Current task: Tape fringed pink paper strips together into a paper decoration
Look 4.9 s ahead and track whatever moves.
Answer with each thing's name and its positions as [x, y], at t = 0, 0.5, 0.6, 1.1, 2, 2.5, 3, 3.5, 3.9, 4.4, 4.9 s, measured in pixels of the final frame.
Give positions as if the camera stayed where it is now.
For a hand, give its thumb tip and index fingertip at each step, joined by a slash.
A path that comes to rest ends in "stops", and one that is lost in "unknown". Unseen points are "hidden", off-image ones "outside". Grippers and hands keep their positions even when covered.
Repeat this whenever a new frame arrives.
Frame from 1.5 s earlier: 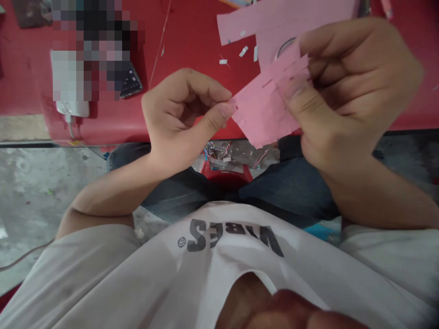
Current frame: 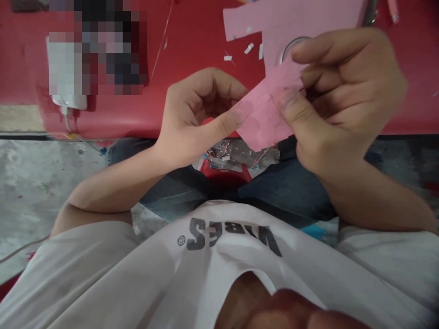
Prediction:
fringed pink paper piece: [266, 111] [261, 112] [262, 111] [248, 125] [251, 123] [251, 124] [251, 125] [250, 130] [247, 133] [248, 133] [248, 129]
narrow pink paper strip: hidden hidden hidden hidden hidden hidden hidden hidden hidden [230, 101] [231, 123]
left hand: [246, 121]/[245, 101] [236, 113]/[250, 97] [239, 109]/[249, 97] [243, 113]/[244, 100] [246, 122]/[245, 102] [249, 126]/[245, 97] [248, 126]/[245, 100] [250, 128]/[247, 105] [253, 124]/[244, 113] [236, 89]/[227, 102] [254, 118]/[233, 120]
right hand: [281, 100]/[300, 47] [277, 101]/[297, 52] [277, 101]/[297, 53] [252, 121]/[269, 73] [269, 109]/[257, 91] [277, 115]/[258, 110] [279, 115]/[256, 109] [258, 110]/[256, 109] [254, 114]/[254, 112] [257, 110]/[255, 110] [257, 108]/[258, 107]

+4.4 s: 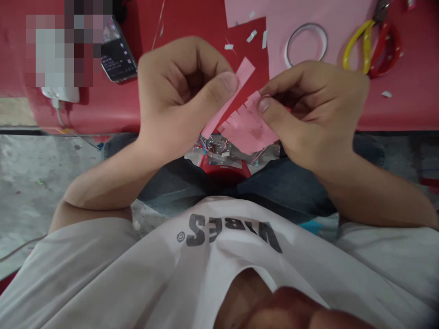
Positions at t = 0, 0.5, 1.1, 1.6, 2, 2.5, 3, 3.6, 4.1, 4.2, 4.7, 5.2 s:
fringed pink paper piece: [250, 128] [250, 123] [248, 124] [247, 128] [247, 130] [248, 133] [245, 134] [242, 134] [241, 127] [237, 129] [242, 132] [243, 121]
narrow pink paper strip: [232, 91] [232, 117] [230, 116] [230, 119] hidden hidden hidden hidden hidden hidden hidden hidden
left hand: [239, 77]/[228, 94] [257, 112]/[234, 113] [239, 97]/[230, 113] [250, 102]/[223, 115] [247, 105]/[218, 120] [246, 118]/[226, 126] [251, 116]/[228, 122] [243, 103]/[249, 103] [246, 99]/[238, 111] [248, 93]/[236, 112] [245, 107]/[239, 116] [255, 120]/[240, 114]
right hand: [260, 103]/[258, 103] [261, 100]/[261, 99] [260, 103]/[261, 101] [261, 105]/[262, 102] [261, 102]/[262, 99] [259, 104]/[260, 101] [255, 113]/[255, 109] [238, 117]/[253, 107] [250, 111]/[254, 110] [250, 118]/[250, 113] [240, 112]/[249, 102] [254, 92]/[263, 94]

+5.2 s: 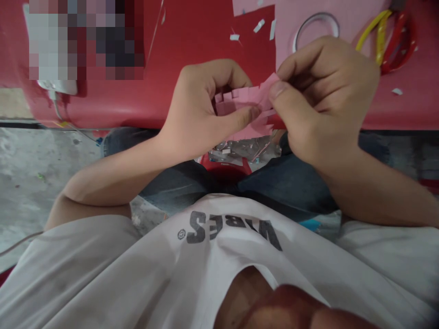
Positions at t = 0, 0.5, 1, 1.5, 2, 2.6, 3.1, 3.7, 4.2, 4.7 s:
fringed pink paper piece: [251, 117] [253, 120] [250, 118] [243, 103] [247, 119] [254, 117] [252, 118] [249, 117] [247, 118] [251, 122]
narrow pink paper strip: hidden hidden hidden hidden hidden [261, 82] [259, 80] [256, 85] [252, 86] [258, 85]
left hand: [263, 116]/[247, 109] [267, 106]/[256, 108] [258, 83]/[259, 99] [256, 83]/[248, 103] [276, 114]/[257, 122] [264, 106]/[257, 108] [259, 107]/[260, 100] [256, 93]/[256, 102] [257, 97]/[255, 104] [261, 98]/[258, 101]
right hand: [266, 85]/[274, 87] [277, 89]/[276, 94] [272, 87]/[281, 97] [262, 82]/[273, 94] [264, 110]/[261, 95] [275, 91]/[267, 88] [273, 90]/[265, 92] [269, 89]/[263, 95] [263, 94]/[264, 100] [261, 94]/[269, 104]

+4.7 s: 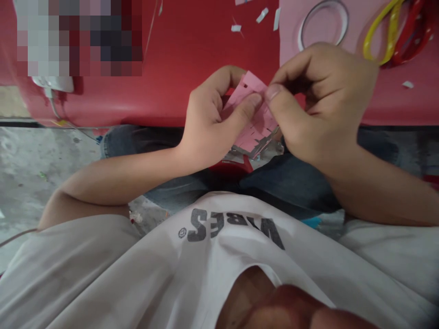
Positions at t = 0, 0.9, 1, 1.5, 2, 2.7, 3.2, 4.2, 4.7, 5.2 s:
fringed pink paper piece: [254, 119] [256, 123] [256, 123] [254, 112] [265, 109] [257, 115] [258, 117] [257, 120] stops
narrow pink paper strip: [262, 79] [273, 78] [272, 78] [265, 84] hidden hidden hidden hidden hidden hidden
left hand: [265, 93]/[262, 97] [272, 89]/[261, 98] [272, 90]/[264, 97] [263, 81]/[253, 91] [287, 51]/[277, 77] [262, 83]/[251, 96] [268, 88]/[257, 96] [272, 105]/[262, 97] [272, 94]/[264, 101] [274, 96]/[265, 99]
right hand: [265, 89]/[273, 100] [274, 85]/[276, 98] [278, 85]/[276, 98] [273, 94]/[274, 98] [289, 78]/[271, 94] [271, 89]/[271, 90] [274, 87]/[273, 93] [274, 89]/[270, 97] [276, 92]/[271, 98] [276, 96]/[271, 102]

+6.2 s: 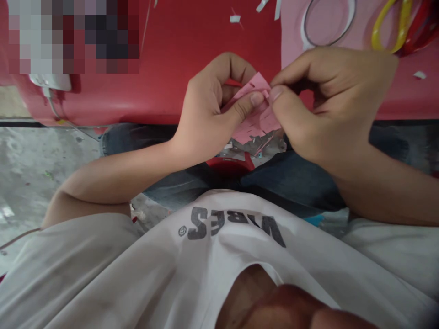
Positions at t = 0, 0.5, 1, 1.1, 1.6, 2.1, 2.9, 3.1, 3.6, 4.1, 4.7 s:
fringed pink paper piece: [257, 117] [255, 119] [259, 111] [260, 112] [264, 112] [261, 113] [259, 115] [258, 115] [256, 117] [258, 115] [263, 106]
left hand: [273, 109]/[256, 92] [271, 102]/[255, 89] [271, 88]/[266, 91] [274, 88]/[266, 93] [261, 86]/[263, 93] [294, 63]/[274, 73] [263, 105]/[273, 82] [269, 94]/[271, 89] [267, 95]/[265, 96] [263, 115]/[261, 98] [263, 96]/[260, 93]
right hand: [277, 95]/[266, 102] [271, 94]/[262, 105] [275, 92]/[271, 101] [277, 92]/[274, 103] [281, 88]/[276, 99] [278, 96]/[277, 107] [273, 95]/[279, 106] [271, 96]/[275, 107] [266, 100]/[272, 107] [273, 101]/[273, 103] [276, 107]/[262, 74]

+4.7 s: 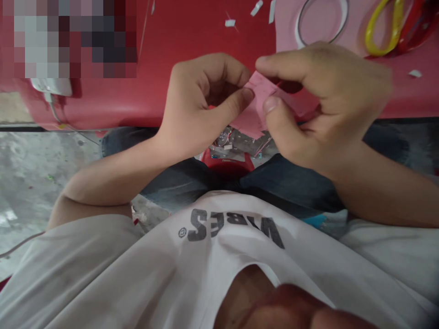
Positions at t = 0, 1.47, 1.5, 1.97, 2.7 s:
fringed pink paper piece: [257, 108] [269, 95] [269, 95] [266, 98] [265, 100]
left hand: [256, 98]/[254, 96] [257, 116]/[285, 50] [258, 114]/[284, 50] [261, 100]/[293, 56] [248, 91]/[277, 56]
right hand: [270, 109]/[255, 77] [278, 99]/[298, 28] [278, 99]/[297, 29] [280, 95]/[286, 48] [281, 81]/[288, 47]

